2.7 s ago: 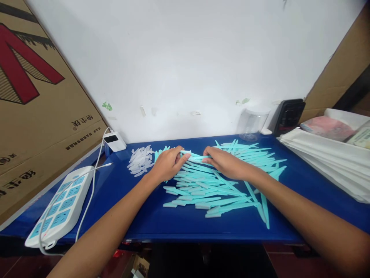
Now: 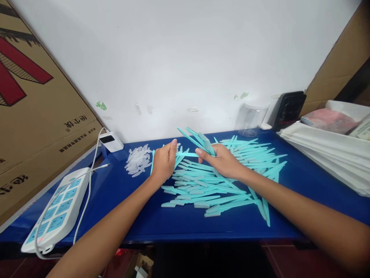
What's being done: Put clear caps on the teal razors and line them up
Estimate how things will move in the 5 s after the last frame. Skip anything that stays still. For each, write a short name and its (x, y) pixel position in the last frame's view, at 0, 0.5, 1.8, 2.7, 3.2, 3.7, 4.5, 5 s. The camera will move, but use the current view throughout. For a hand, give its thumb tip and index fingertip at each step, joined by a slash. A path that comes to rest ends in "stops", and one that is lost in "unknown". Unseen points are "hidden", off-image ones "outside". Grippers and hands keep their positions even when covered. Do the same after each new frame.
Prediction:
bunch of teal razors: (205, 147) (219, 132) (195, 150) (180, 150) (170, 142) (166, 140) (159, 138) (137, 142)
teal razor: hidden hidden hidden (193, 164) (194, 169) (201, 159) (206, 155) (207, 152)
left hand: (177, 142)/(171, 157) (148, 137)/(144, 148) (192, 152)/(197, 171) (187, 147)/(188, 158) (176, 139)/(181, 149) unknown
right hand: (195, 152)/(202, 164) (211, 133)/(212, 147) (194, 155)/(195, 173) (185, 171)/(196, 182) (180, 184)/(186, 184) (189, 166)/(193, 171) (193, 160)/(198, 169) (198, 156)/(201, 163)

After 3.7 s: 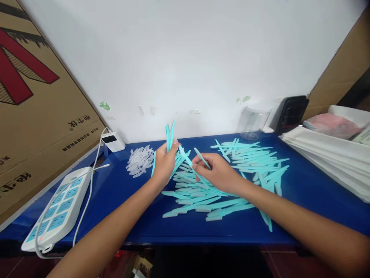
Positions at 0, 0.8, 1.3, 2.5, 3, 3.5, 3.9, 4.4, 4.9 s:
bunch of teal razors: (168, 141) (161, 138) (139, 143) (192, 154) (162, 147) (165, 155) hidden hidden hidden
teal razor: (203, 161) (208, 157) (209, 154) (207, 154) (211, 151) (209, 152) (205, 153) (193, 158) (211, 158)
right hand: (191, 168)/(195, 173) (195, 162)/(199, 171) (200, 158)/(202, 165) (192, 158)/(202, 167) (197, 155)/(207, 162) (195, 157)/(205, 164) (194, 158)/(200, 165) (198, 160)/(199, 173) (204, 151)/(206, 161)

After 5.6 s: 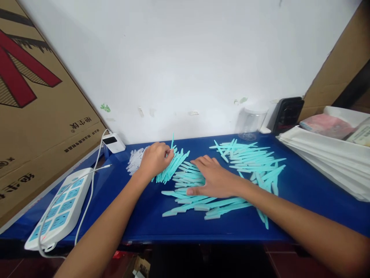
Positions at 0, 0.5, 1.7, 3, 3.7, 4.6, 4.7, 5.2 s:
bunch of teal razors: hidden (196, 174) (194, 158) (204, 150) (215, 142) (222, 135) (222, 138) (215, 144)
left hand: (172, 150)/(167, 159) (180, 159)/(173, 166) (182, 148)/(176, 156) (175, 140)/(169, 154) (170, 138)/(168, 152) (120, 123)/(120, 138) (130, 134)/(127, 145) (145, 147)/(138, 152)
right hand: (189, 192)/(189, 164) (195, 180)/(197, 175) (198, 162)/(204, 167) (199, 150)/(207, 157) (204, 140)/(206, 149) (209, 142)/(213, 147) (209, 142)/(213, 147) (204, 151)/(213, 156)

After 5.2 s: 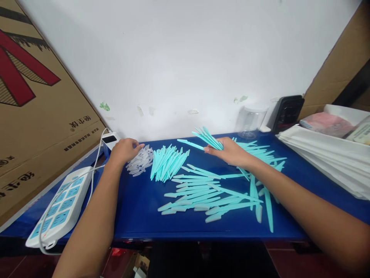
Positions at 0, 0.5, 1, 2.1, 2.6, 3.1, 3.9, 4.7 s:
bunch of teal razors: (214, 143) (211, 144) (197, 156) (200, 153) (203, 152) (209, 146) (205, 151) (204, 152)
small bunch of teal razors: hidden hidden hidden (179, 151) (184, 158) (183, 151) (137, 129) (175, 145)
left hand: (144, 146)/(138, 151) (166, 140)/(166, 144) (196, 153)/(199, 162) (184, 144)/(185, 153) (189, 147)/(188, 158) (189, 145)/(189, 160) (155, 134)/(152, 137) (188, 144)/(187, 157)
right hand: (203, 149)/(212, 154) (200, 150)/(208, 156) (189, 163)/(195, 170) (192, 156)/(199, 167) (197, 154)/(204, 160) (201, 147)/(206, 154) (198, 156)/(206, 162) (190, 158)/(200, 166)

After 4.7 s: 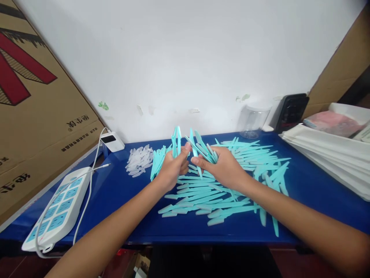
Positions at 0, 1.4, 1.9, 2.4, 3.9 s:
bunch of teal razors: (206, 153) (223, 138) (222, 139) (219, 140) (202, 165)
small bunch of teal razors: (176, 145) (185, 157) (172, 148) (180, 156) hidden
left hand: (190, 145)/(189, 157) (197, 155)/(187, 168) (172, 149)/(169, 152) (181, 156)/(175, 156) (195, 160)/(190, 164)
right hand: (192, 159)/(203, 168) (210, 135)/(212, 146) (208, 137)/(210, 147) (205, 140)/(208, 150) (193, 173)/(202, 177)

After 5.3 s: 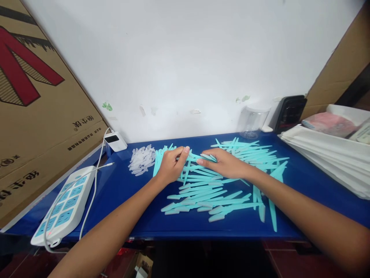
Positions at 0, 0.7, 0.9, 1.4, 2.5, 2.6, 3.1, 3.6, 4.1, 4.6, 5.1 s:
bunch of teal razors: (202, 158) (202, 161) (202, 156) (213, 138) (199, 156) (208, 160) (212, 156) (210, 163) (207, 167) (206, 158) (197, 172)
pair of teal razors: hidden hidden hidden hidden (186, 147) (180, 142) (171, 145) (172, 152) hidden hidden hidden
left hand: (189, 149)/(179, 162) (190, 148)/(179, 161) (183, 142)/(174, 158) unknown
right hand: (197, 162)/(212, 166) (197, 164)/(199, 172) (199, 158)/(202, 167) (213, 139)/(214, 150) (197, 162)/(207, 169) (198, 162)/(208, 169) (201, 160)/(214, 166) (205, 173)/(211, 171) (211, 176)/(218, 172) (209, 167)/(215, 167) (198, 183)/(196, 175)

